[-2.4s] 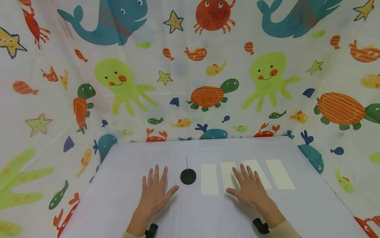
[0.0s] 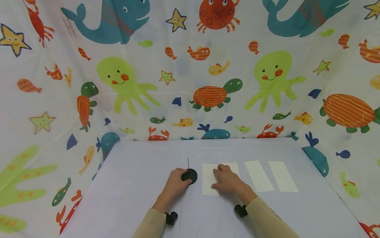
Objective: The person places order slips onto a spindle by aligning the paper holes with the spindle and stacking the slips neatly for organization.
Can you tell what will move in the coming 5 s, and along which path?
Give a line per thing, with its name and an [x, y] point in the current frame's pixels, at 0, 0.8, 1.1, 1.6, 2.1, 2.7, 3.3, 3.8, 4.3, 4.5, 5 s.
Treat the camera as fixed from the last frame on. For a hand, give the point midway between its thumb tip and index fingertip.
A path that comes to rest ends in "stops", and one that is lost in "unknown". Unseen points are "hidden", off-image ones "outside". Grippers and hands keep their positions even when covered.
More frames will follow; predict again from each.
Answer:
white paper order slip: [210, 179] [210, 179] [210, 180] [210, 180] [208, 178] [205, 178] [206, 178] [208, 177] [209, 173] [208, 172] [206, 169]
right hand: [210, 180] [210, 180] [211, 181] [210, 182] [208, 182] [208, 181] [208, 178] [209, 177] [210, 171] [210, 170] [207, 167]

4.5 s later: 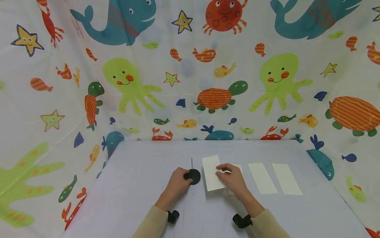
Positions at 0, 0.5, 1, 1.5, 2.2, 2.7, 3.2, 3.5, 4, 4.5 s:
white paper order slip: [213, 173] [210, 171] [206, 168] [200, 167] [199, 167] [198, 168] [198, 169] [198, 168] [198, 176] [197, 183]
left hand: [187, 178] [185, 178] [185, 162] [186, 153] [187, 155] [187, 156] [187, 156] [187, 156] [186, 165] [186, 170]
right hand: [214, 172] [211, 169] [207, 168] [200, 167] [199, 168] [198, 169] [198, 170] [198, 170] [198, 178] [198, 186]

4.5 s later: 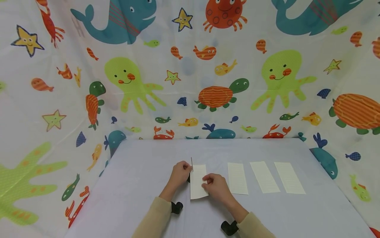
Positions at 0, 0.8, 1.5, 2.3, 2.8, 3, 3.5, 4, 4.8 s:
white paper order slip: [237, 178] [237, 178] [237, 178] [237, 178] [237, 178] [237, 178] [237, 178] [232, 182] [229, 182]
left hand: [187, 169] [188, 171] [190, 176] stops
right hand: [199, 184] [202, 189] [202, 189] [218, 191] [232, 185] [236, 181] [238, 181] [237, 183] [236, 177]

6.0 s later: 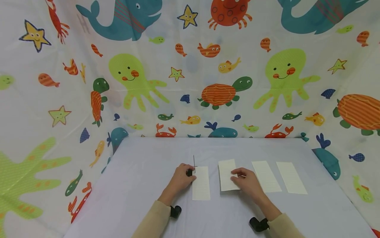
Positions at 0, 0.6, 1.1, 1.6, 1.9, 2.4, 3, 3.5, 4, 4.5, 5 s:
white paper order slip: [228, 175] [224, 171] [219, 167] [210, 166] [205, 165] [201, 165] [201, 165] stops
left hand: [192, 174] [190, 174] [188, 167] [186, 157] [186, 152] [190, 150] stops
right hand: [229, 176] [224, 172] [219, 168] [210, 167] [206, 166] [201, 166] stops

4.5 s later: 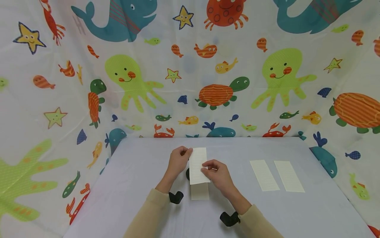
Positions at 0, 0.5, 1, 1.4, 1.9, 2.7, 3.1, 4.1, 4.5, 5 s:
white paper order slip: [199, 166] [199, 165] [200, 165] [199, 166] [200, 166] [197, 173] [198, 176] [199, 183] stops
left hand: [188, 151] [188, 151] [189, 151] [189, 151] [189, 152] [188, 159] [188, 161] [188, 168] [188, 168] [189, 173]
right hand: [199, 167] [200, 167] [200, 167] [200, 168] [200, 168] [198, 178] [199, 182] [201, 189] stops

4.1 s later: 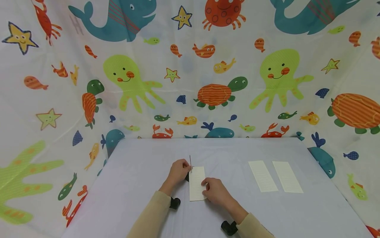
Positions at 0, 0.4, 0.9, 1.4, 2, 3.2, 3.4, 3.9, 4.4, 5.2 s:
left hand: [187, 169] [186, 169] [187, 174] stops
right hand: [200, 191] [200, 191] [201, 191] [201, 192] [213, 193] [240, 186] [245, 182] [258, 178] [261, 178] [262, 177]

